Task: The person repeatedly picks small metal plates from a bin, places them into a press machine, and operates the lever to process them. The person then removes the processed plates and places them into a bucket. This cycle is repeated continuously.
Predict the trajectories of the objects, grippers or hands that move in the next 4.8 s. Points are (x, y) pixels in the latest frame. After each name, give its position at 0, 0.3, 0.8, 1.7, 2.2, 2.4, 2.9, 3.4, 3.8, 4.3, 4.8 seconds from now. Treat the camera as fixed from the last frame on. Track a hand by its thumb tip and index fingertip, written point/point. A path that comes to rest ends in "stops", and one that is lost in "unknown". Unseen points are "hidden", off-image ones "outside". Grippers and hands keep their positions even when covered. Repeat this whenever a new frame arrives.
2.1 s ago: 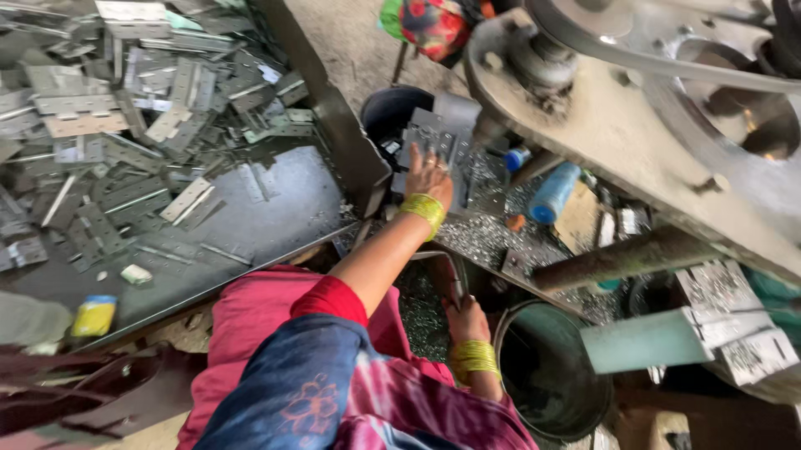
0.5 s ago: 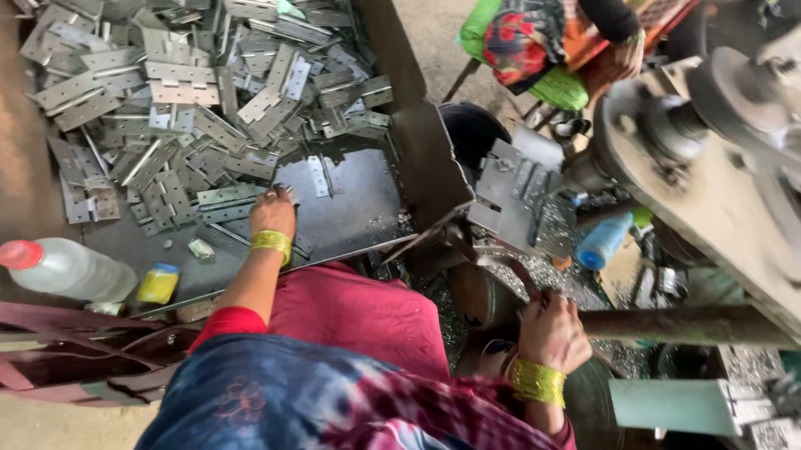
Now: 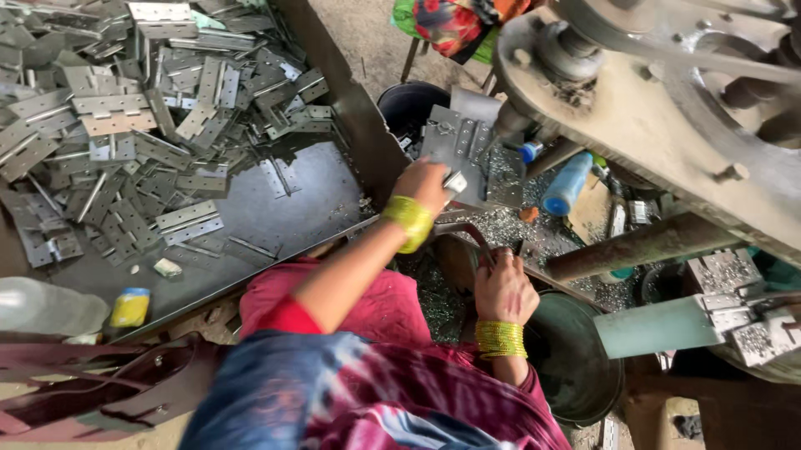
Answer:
curved metal press lever: (477, 238) (479, 248) (476, 246) (474, 264) (468, 267) (474, 263) (475, 261) (486, 248) (481, 246) (476, 267) (479, 266)
steel hinge plate: (452, 183) (464, 189) (469, 142) (481, 111) (481, 111) (481, 111) hidden hidden hidden hidden hidden
steel hinge plate: hidden hidden hidden (460, 157) (462, 144) (462, 143) (463, 135) hidden hidden hidden hidden
left hand: (437, 189)/(437, 180) (464, 207)/(454, 194) (465, 204)/(451, 202) (468, 191)/(456, 181) (466, 175)/(461, 160) (465, 179)/(463, 163) (461, 173)/(462, 158) (484, 184)/(480, 178) (458, 207)/(455, 190) (461, 201)/(458, 193) (464, 202)/(458, 205)
right hand: (485, 266)/(502, 259) (477, 268)/(498, 253) (474, 265)/(493, 250) (470, 286)/(485, 283) (467, 294)/(479, 292) (467, 291)/(480, 292) (472, 285)/(489, 282) (500, 243)/(510, 236) (484, 256)/(500, 245) (472, 289)/(485, 291) (479, 283)/(492, 285)

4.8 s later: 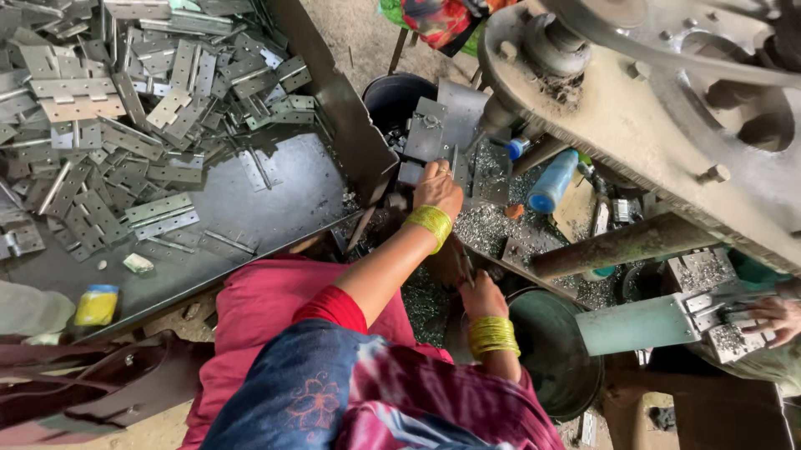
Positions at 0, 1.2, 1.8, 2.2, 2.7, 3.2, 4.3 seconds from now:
curved metal press lever: (463, 262) (464, 262) (459, 263) (461, 260) (449, 262) (462, 229) (460, 214)
steel hinge plate: (451, 164) (451, 148) (449, 149) (450, 138) (451, 124) hidden hidden
steel hinge plate: (161, 216) (161, 216) (161, 216) (161, 216) (161, 216) (161, 216) (57, 222)
steel hinge plate: hidden hidden hidden hidden hidden (358, 160) (292, 148)
left hand: (448, 197)/(443, 201) (450, 185)/(443, 186) (445, 185)/(440, 186) (449, 175)/(444, 173) (459, 155)/(451, 148) (345, 168)/(347, 149) (140, 211)/(73, 204)
right hand: (462, 279)/(475, 281) (459, 283)/(469, 286) (451, 286)/(466, 289) (456, 284)/(468, 285) (453, 290)/(465, 290) (471, 263)/(492, 256) (489, 234)/(503, 243)

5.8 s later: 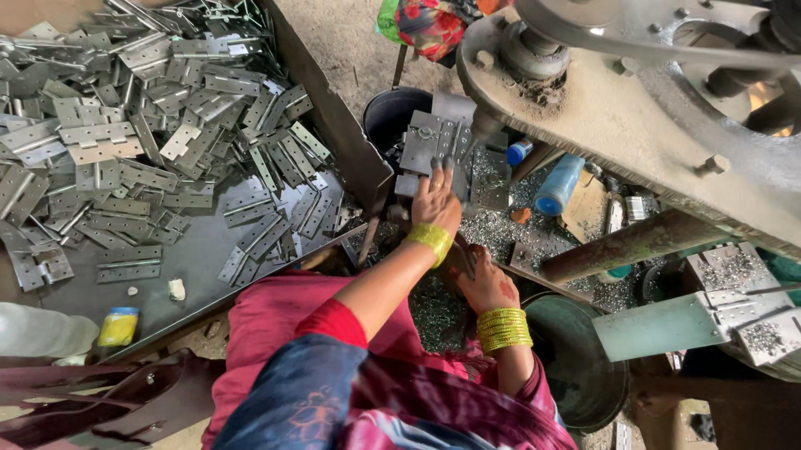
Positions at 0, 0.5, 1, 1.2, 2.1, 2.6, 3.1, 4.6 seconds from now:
curved metal press lever: (463, 254) (471, 269) (471, 266) (460, 268) (455, 267) (469, 246) (464, 237) (459, 266)
steel hinge plate: (453, 141) (453, 138) (456, 115) (456, 115) (456, 115) hidden hidden hidden
steel hinge plate: hidden (446, 176) (451, 160) (447, 155) (454, 135) (458, 103) stops
steel hinge plate: hidden hidden hidden hidden hidden hidden (452, 183) (442, 145)
left hand: (462, 203)/(444, 192) (445, 203)/(442, 201) (449, 188)/(444, 183) (450, 181)/(448, 176) (453, 161)/(449, 151) (464, 199)/(470, 193) (454, 210)/(439, 201) (454, 176)/(454, 164)
right hand: (461, 274)/(486, 248) (465, 288)/(480, 290) (469, 289)/(482, 290) (457, 297)/(474, 300) (452, 302)/(467, 303) (490, 239)/(498, 237) (476, 245)/(484, 242) (461, 297)/(476, 301)

